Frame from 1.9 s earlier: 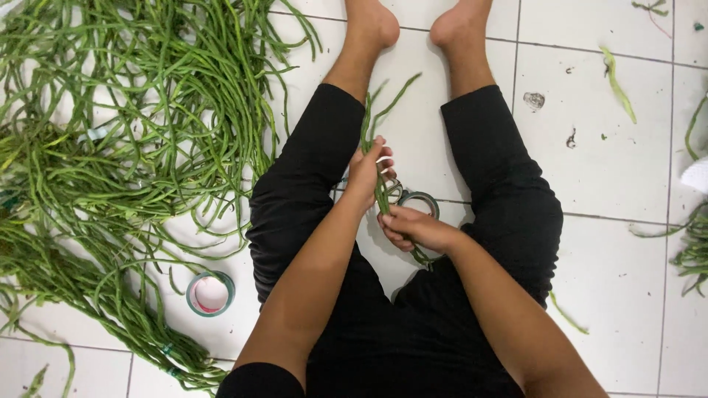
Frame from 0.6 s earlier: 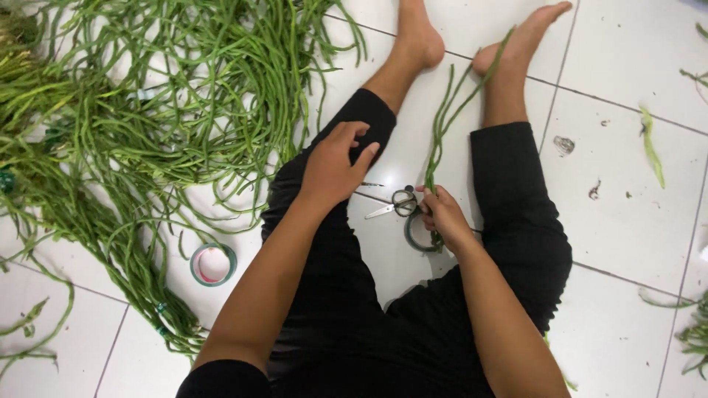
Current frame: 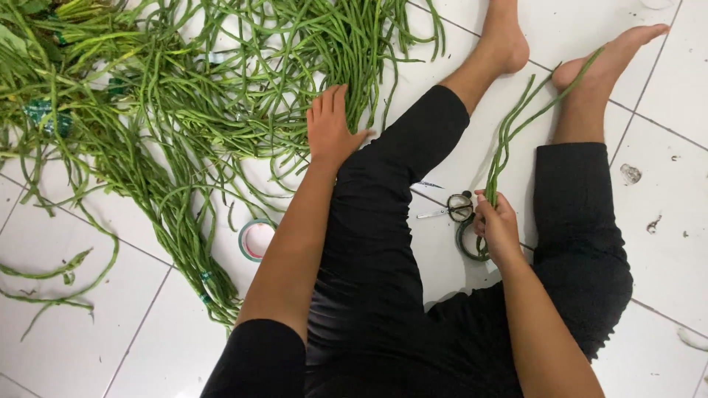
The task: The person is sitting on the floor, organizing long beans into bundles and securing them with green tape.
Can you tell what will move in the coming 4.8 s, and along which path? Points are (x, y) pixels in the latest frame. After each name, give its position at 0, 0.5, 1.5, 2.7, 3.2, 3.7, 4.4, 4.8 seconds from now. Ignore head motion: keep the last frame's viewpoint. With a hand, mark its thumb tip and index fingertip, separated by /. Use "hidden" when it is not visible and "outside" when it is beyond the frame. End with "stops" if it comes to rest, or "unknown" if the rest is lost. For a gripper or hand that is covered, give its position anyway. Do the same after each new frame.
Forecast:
bundle of long beans: (497, 164) (496, 165) (498, 168) (460, 198) (519, 144) (486, 153) stops
single long bean: hidden (333, 102) (460, 114) (450, 128) hidden hidden hidden hidden
left hand: (369, 133)/(345, 88) (343, 121)/(341, 94) (482, 165)/(464, 137) (455, 124)/(459, 137) (580, 26)/(569, 33) (442, 128)/(432, 117) (338, 95)/(330, 90) (347, 84)/(340, 80)
right hand: (481, 198)/(474, 196) (480, 197)/(474, 196) (492, 192)/(475, 198) (485, 262)/(486, 272) (489, 198)/(485, 186) (472, 183)/(461, 183) (468, 189)/(460, 189) (467, 189)/(460, 189)

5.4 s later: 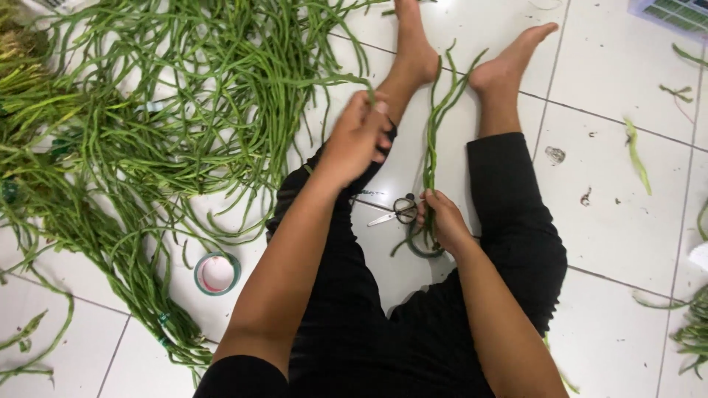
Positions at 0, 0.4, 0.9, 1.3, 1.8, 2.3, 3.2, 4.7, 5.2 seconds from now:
bundle of long beans: (429, 164) (445, 180) (442, 166) (456, 165) (454, 163) (460, 168) (466, 171) (448, 171) (453, 172)
single long bean: (332, 80) (411, 100) (412, 96) (415, 96) (417, 97) (420, 103) stops
left hand: (380, 107)/(387, 104) (457, 121)/(452, 114) (439, 150)/(424, 143) (435, 219)/(416, 207) (425, 218)/(428, 207) (427, 215)/(427, 208) (425, 206)/(425, 214) (434, 212)/(434, 198) (433, 204)/(441, 199)
right hand: (430, 190)/(419, 198) (442, 182)/(430, 185) (442, 187)/(434, 187) (458, 176)/(444, 180) (457, 179)/(441, 185) (454, 188)/(444, 186) (469, 192)/(454, 186) (447, 197)/(431, 200) (446, 198)/(435, 204)

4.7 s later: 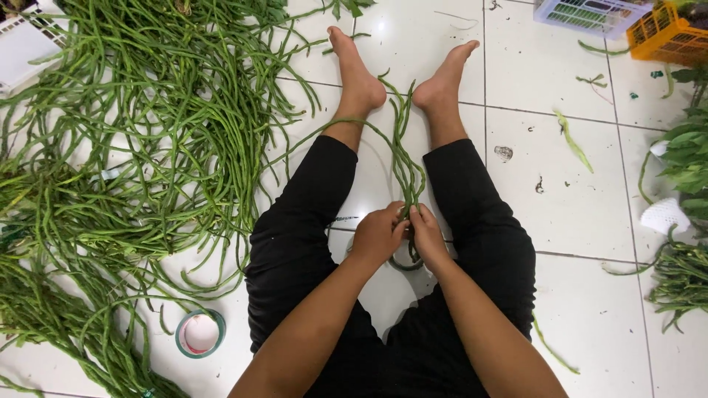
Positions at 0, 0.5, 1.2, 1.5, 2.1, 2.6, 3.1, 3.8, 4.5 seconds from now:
bundle of long beans: (409, 182) (414, 183) (385, 179) (377, 191) (421, 172) (400, 175) (371, 162) (374, 169) (381, 169)
green tape roll: (406, 253) (406, 253) (406, 253) (406, 253) (406, 253) (406, 253) (406, 253) (401, 253) (408, 226)
black-handled scissors: (375, 228) (375, 228) (375, 228) (375, 228) (375, 228) (375, 228) (375, 228) (375, 228) (387, 217)
single long bean: (367, 125) (371, 126) (354, 128) (340, 131) hidden hidden hidden hidden hidden
left hand: (405, 224)/(402, 210) (402, 216)/(408, 210) (392, 177)/(391, 183) (350, 95)/(352, 96) (370, 31)/(367, 42) (402, 203)/(395, 208) (360, 185)/(361, 190) (363, 198)/(356, 194) (403, 217)/(391, 209)
right hand: (414, 206)/(400, 213) (413, 208)/(405, 215) (387, 224)/(388, 237) (389, 238)/(391, 247) (409, 197)/(403, 201) (386, 211)/(387, 197) (395, 218)/(398, 209) (403, 236)/(405, 223) (405, 231)/(408, 220)

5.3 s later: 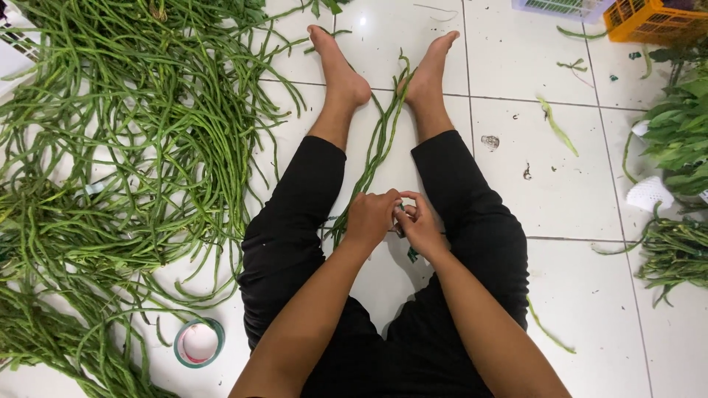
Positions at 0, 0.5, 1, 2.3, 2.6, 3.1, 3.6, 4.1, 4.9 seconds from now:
bundle of long beans: (371, 166) (371, 166) (371, 166) (374, 168) (375, 172) (383, 173) (384, 174) (387, 172) (403, 171)
black-handled scissors: hidden hidden (370, 224) (389, 223) stops
left hand: (395, 200)/(396, 203) (391, 197)/(393, 197) (373, 205)/(351, 189) (379, 193)/(375, 192) (376, 192)/(378, 197) (392, 205)/(389, 203) (389, 201)/(383, 205) (386, 199)/(386, 204) (389, 206)/(391, 211)
right hand: (398, 212)/(399, 197) (394, 209)/(393, 205) (409, 195)/(408, 195) (402, 203)/(400, 203) (403, 205)/(400, 204) (400, 205)/(394, 206) stops

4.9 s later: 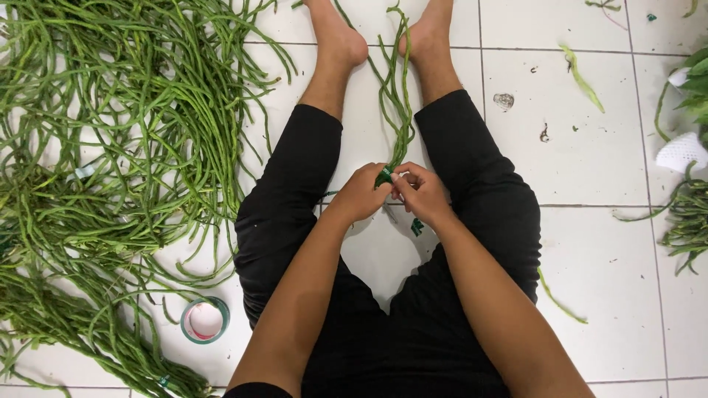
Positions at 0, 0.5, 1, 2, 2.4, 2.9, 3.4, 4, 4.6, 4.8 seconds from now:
bundle of long beans: (400, 142) (399, 141) (401, 141) (407, 117) (400, 130) (390, 130) (405, 137) (402, 137) stops
green tape roll: (398, 185) (400, 183) (400, 182) (407, 157) (412, 176) (389, 194) (387, 207) (381, 202) stops
black-handled scissors: (387, 210) (387, 210) (387, 210) (387, 210) (387, 210) (387, 210) (387, 210) (387, 210) (387, 210) (375, 191)
left hand: (388, 179)/(390, 184) (383, 162)/(388, 163) (386, 164)/(386, 170) (386, 169)/(388, 169) (382, 164)/(394, 163) (381, 160)/(382, 163) (386, 175)/(384, 176) (384, 175)/(378, 176) stops
right hand: (395, 178)/(390, 179) (395, 175)/(389, 172) (395, 173)/(392, 169) (408, 157)/(406, 157) (417, 181)/(421, 187) (404, 192)/(400, 202) (393, 192)/(389, 193) (376, 204)/(384, 195) (404, 179)/(392, 196) (408, 192)/(392, 187)

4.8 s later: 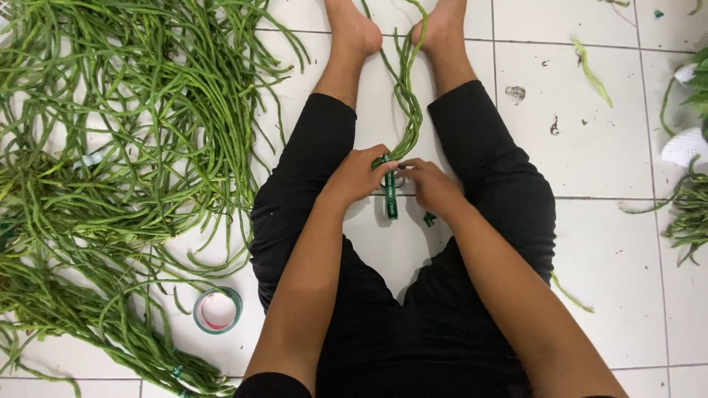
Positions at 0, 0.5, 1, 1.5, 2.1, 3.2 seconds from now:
black-handled scissors: (399, 178) (400, 179) (404, 200) (446, 189) (420, 175) (432, 168)
left hand: (393, 163)/(392, 161) (386, 164)/(388, 163) (383, 164)/(382, 166) (383, 164)/(383, 167) (394, 175)/(396, 177) (383, 150)/(384, 156)
right hand: (418, 183)/(402, 179) (417, 186)/(403, 172) (413, 202)/(413, 193) (447, 195)/(449, 181) (432, 183)/(430, 176) (388, 203)/(398, 189)

